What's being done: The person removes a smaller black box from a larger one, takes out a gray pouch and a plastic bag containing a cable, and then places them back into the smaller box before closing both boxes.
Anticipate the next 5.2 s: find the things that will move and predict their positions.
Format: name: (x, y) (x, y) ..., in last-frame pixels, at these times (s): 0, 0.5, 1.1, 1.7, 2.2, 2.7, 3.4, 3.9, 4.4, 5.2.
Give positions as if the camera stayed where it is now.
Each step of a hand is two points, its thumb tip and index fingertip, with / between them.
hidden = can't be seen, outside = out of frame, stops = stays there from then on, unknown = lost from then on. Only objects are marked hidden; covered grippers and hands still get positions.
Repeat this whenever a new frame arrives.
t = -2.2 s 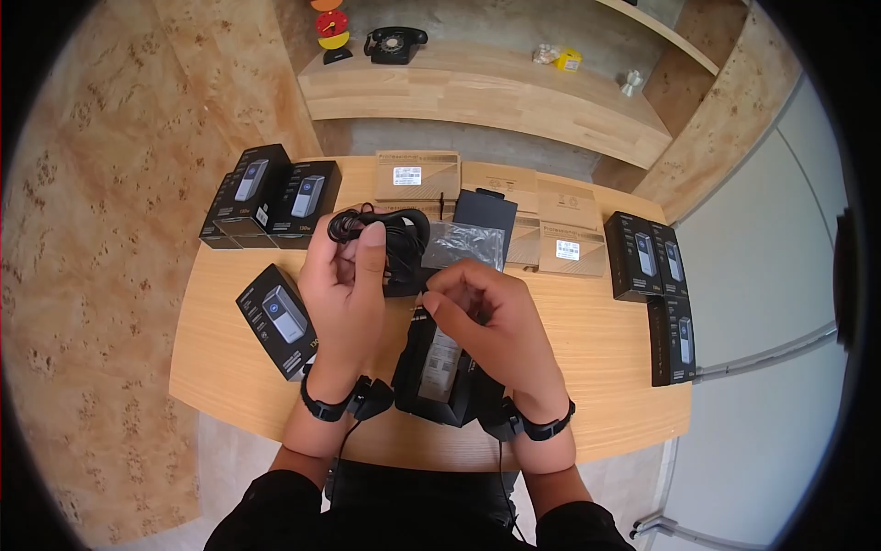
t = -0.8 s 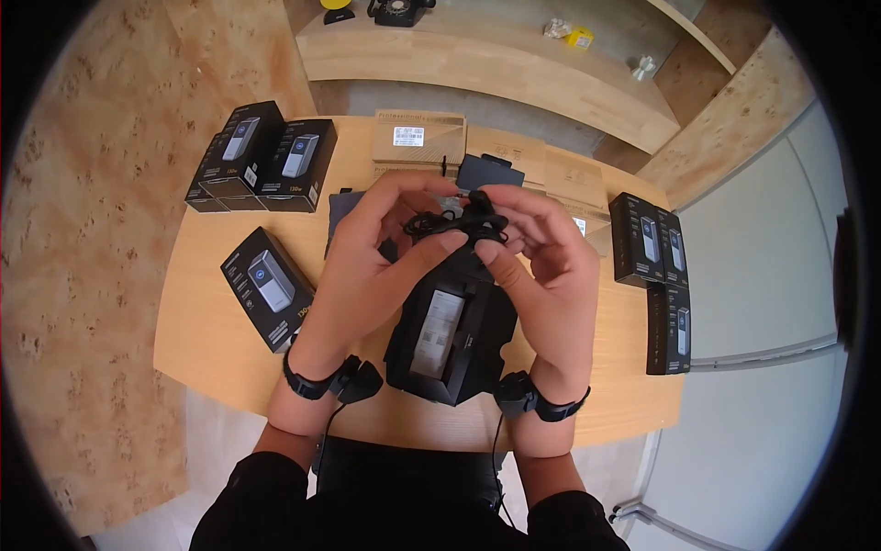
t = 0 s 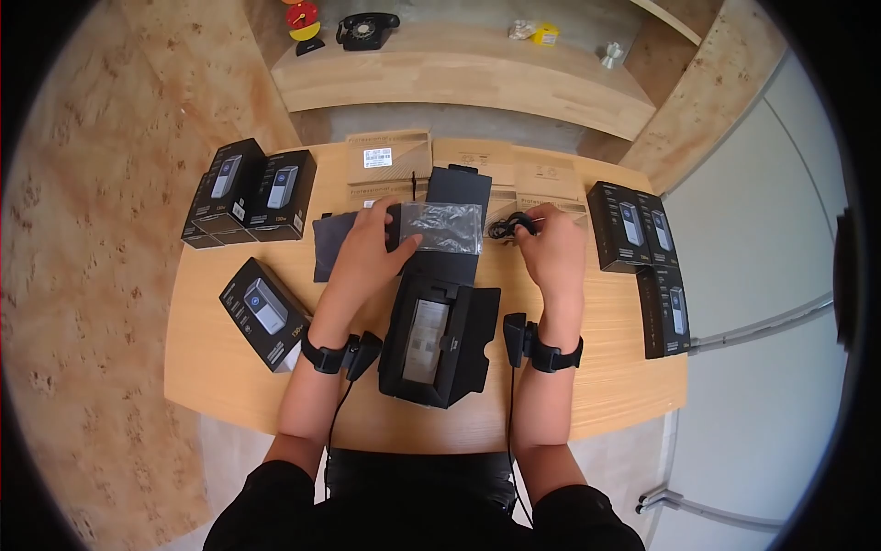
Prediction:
coiled black cable: (511, 227) (500, 226) (446, 241) (438, 241) (438, 258) (435, 256) (430, 273) (441, 245) (429, 259) (413, 266)
clear plastic zip bag: (440, 227) (437, 229) (414, 246) (398, 248) (393, 273) (393, 277) (400, 288) (399, 262) (402, 275) (382, 257)
left hand: (417, 240)/(396, 205) (431, 258)/(424, 202) (427, 276)/(431, 207) (433, 272)/(429, 191) (436, 284)/(434, 200) (449, 290)/(435, 194) (438, 295)/(440, 192) (447, 286)/(426, 201) (442, 287)/(426, 237) (444, 280)/(396, 232)
right hand: (520, 227)/(530, 217) (504, 228)/(516, 225) (455, 242)/(463, 229) (450, 252)/(458, 212) (436, 267)/(434, 233) (432, 266)/(437, 236) (424, 283)/(431, 252) (432, 253)/(454, 224) (427, 263)/(428, 237) (428, 277)/(432, 236)

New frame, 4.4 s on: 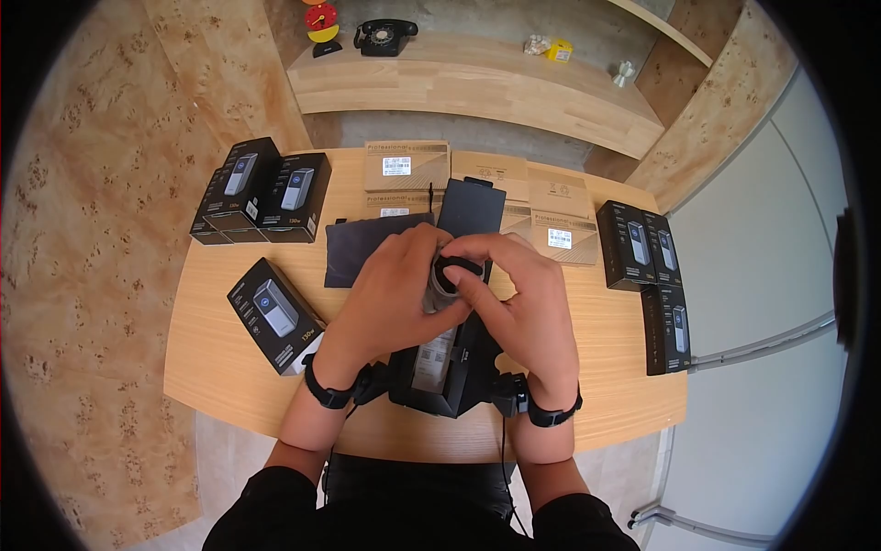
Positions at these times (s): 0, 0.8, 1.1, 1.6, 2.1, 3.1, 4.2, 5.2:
coiled black cable: (456, 271) (439, 277) (433, 282) (454, 294) (451, 288) (460, 277) (452, 280) (457, 291)
clear plastic zip bag: (442, 287) (438, 270) (437, 270) (448, 274) (449, 275) (460, 265) (454, 267) (454, 281)
left hand: (463, 299)/(450, 249) (467, 292)/(422, 242) (467, 296)/(429, 244) (455, 282)/(452, 257) (439, 261)/(429, 246) (428, 249)/(419, 249) (420, 241)/(411, 248) (443, 270)/(433, 261)
right hand: (454, 275)/(456, 250) (456, 288)/(464, 249) (464, 288)/(465, 268) (480, 265)/(484, 237) (477, 260)/(483, 250) (496, 248)/(501, 245) (494, 246)/(501, 245) (475, 268)/(483, 256)

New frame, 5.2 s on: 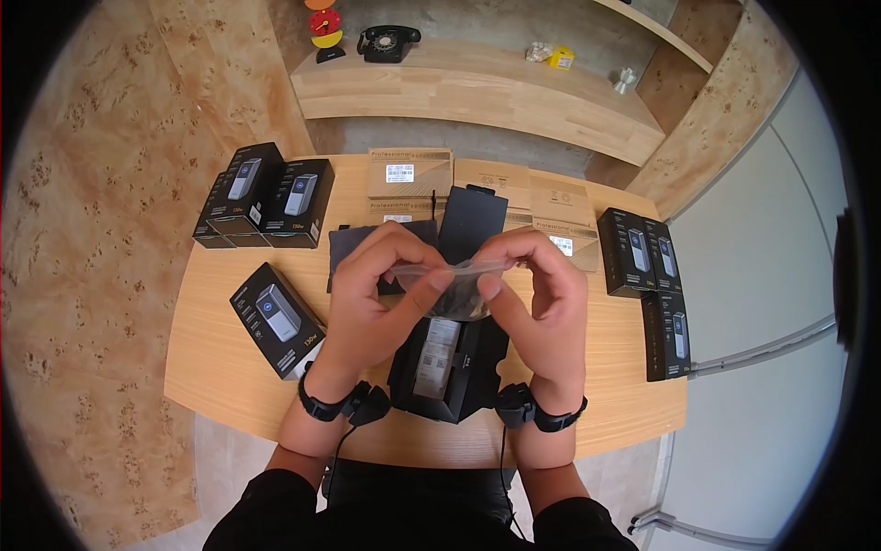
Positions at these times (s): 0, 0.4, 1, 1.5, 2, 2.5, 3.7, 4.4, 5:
coiled black cable: (460, 298) (457, 305) (459, 306) (459, 310) (465, 296) (459, 295) (458, 297) (556, 256) (523, 280)
clear plastic zip bag: (457, 288) (456, 295) (457, 296) (457, 299) (463, 288) (459, 290) (458, 292) (555, 244) (523, 264)
gray drawstring pouch: (347, 247) (347, 247) (347, 247) (347, 247) (347, 247) (347, 247) (347, 247) (347, 247) (399, 239)
left hand: (446, 277)/(436, 268) (449, 282)/(440, 274) (449, 283)/(441, 276) (448, 287)/(442, 276) (443, 279)/(436, 267) (439, 273)/(428, 266) (440, 281)/(434, 271) (428, 255)/(426, 242) (429, 258)/(420, 251)
right hand: (478, 275)/(486, 264) (467, 281)/(473, 269) (465, 282)/(473, 272) (464, 286)/(473, 272) (483, 275)/(494, 267) (481, 285)/(492, 272) (484, 281)/(492, 268) (574, 235)/(579, 236) (542, 243)/(546, 236)

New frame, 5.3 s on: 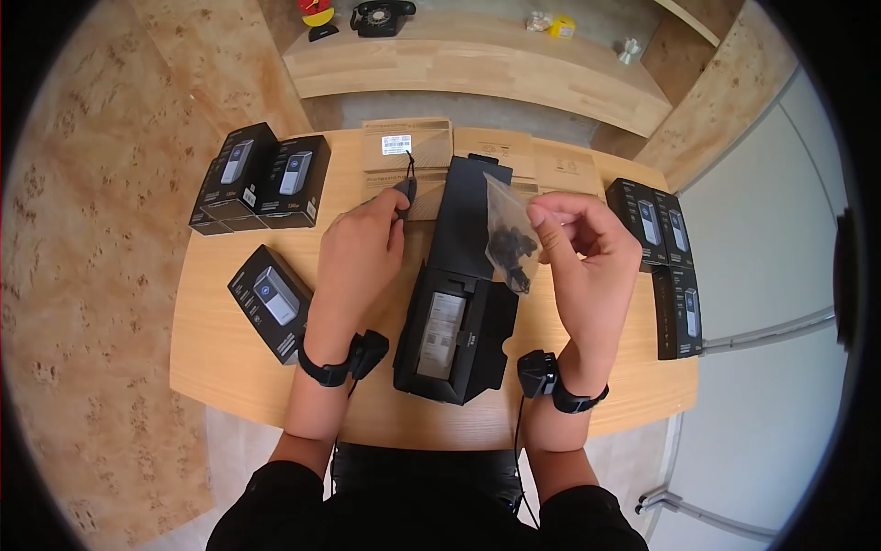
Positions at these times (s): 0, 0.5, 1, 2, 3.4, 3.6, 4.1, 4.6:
coiled black cable: (509, 253) (502, 230) (457, 237) hidden hidden hidden hidden hidden
clear plastic zip bag: (511, 236) (506, 220) (470, 227) (443, 224) hidden hidden hidden hidden
gray drawstring pouch: (403, 196) (396, 213) (400, 223) (406, 239) (392, 274) (396, 273) (407, 266) (399, 283)
left hand: (393, 221)/(398, 204) (375, 226)/(374, 211) (385, 250)/(381, 240) (395, 253)/(388, 244) (365, 243)/(343, 253) (367, 248)/(348, 256) (375, 243)/(366, 246) (357, 248)/(346, 253)
right hand: (534, 213)/(540, 204) (533, 209)/(528, 190) (541, 215)/(523, 204) (454, 254)/(447, 224) (456, 282)/(454, 241) (467, 271)/(471, 247) (475, 252)/(489, 245) (439, 327)/(435, 213)

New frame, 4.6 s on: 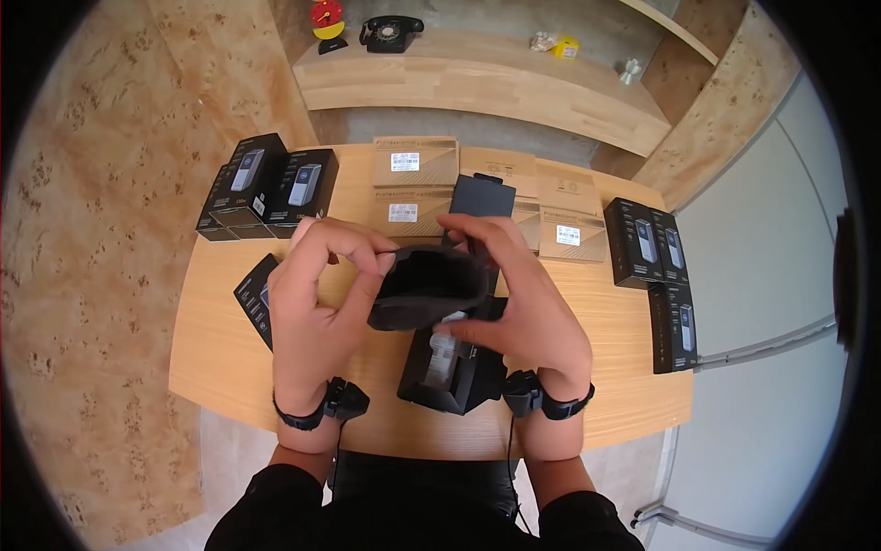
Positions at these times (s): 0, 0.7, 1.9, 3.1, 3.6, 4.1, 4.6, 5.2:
gray drawstring pouch: (428, 288) (449, 286) (420, 261) (437, 248) (481, 313) (500, 316) (456, 338) (452, 326)
left hand: (374, 259)/(366, 263) (376, 254)/(360, 195) (340, 209)/(337, 193) (453, 290)/(443, 253) (449, 281)/(441, 229) (459, 322)/(444, 292) (407, 312)/(410, 287) (416, 296)/(432, 271)
right hand: (447, 336)/(447, 229) (486, 273)/(516, 266) (472, 269)/(476, 281) (453, 273)/(454, 243) (512, 302)/(500, 287) (533, 294)/(523, 280) (492, 318)/(482, 303) (486, 305)/(493, 279)

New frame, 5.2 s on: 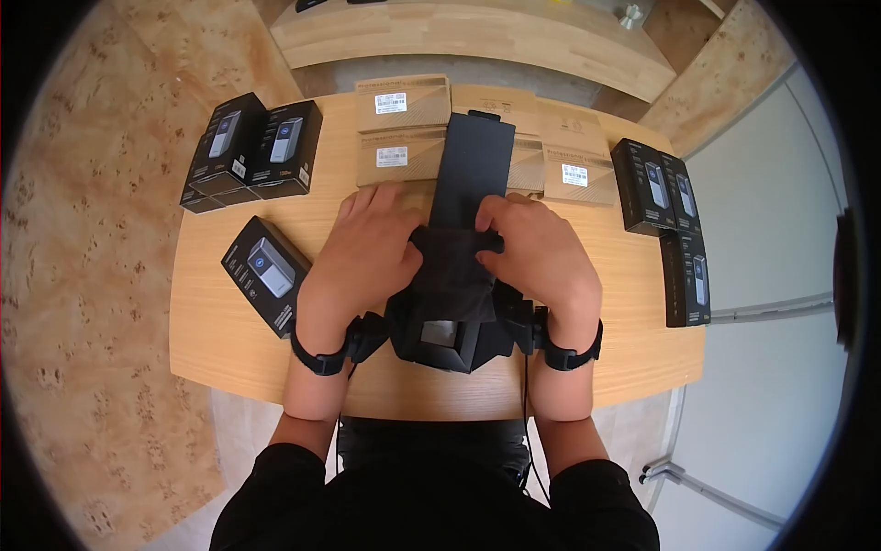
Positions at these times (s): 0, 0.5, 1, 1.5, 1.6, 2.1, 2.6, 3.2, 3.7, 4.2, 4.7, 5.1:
gray drawstring pouch: (452, 275) (497, 280) (501, 301) (488, 298) (486, 298) (495, 312) (496, 316) (490, 306) (524, 324) stops
small black box with hinged lid: (443, 310) (443, 310) (443, 310) (443, 310) (443, 310) (443, 310) (443, 310) (443, 310) (443, 310) (450, 317) (461, 319) (463, 321)
left hand: (409, 245)/(425, 216) (484, 333)/(487, 275) (495, 339)/(466, 283) (495, 349)/(461, 292) (494, 356)/(462, 294) (477, 388)/(464, 321) (477, 390)/(464, 327) (490, 381)/(465, 312) (466, 374)/(457, 321) (424, 329)/(446, 288) (421, 340)/(445, 290) (439, 334)/(448, 296)
right hand: (488, 251)/(494, 222) (549, 231)/(566, 216) (547, 241)/(565, 220) (548, 247)/(570, 226) (549, 248)/(568, 227) (553, 250)/(572, 224) (542, 249)/(564, 220) (544, 244)/(564, 217) (555, 243)/(573, 220) (558, 244)/(576, 217) (503, 250)/(521, 235) (491, 251)/(514, 233)

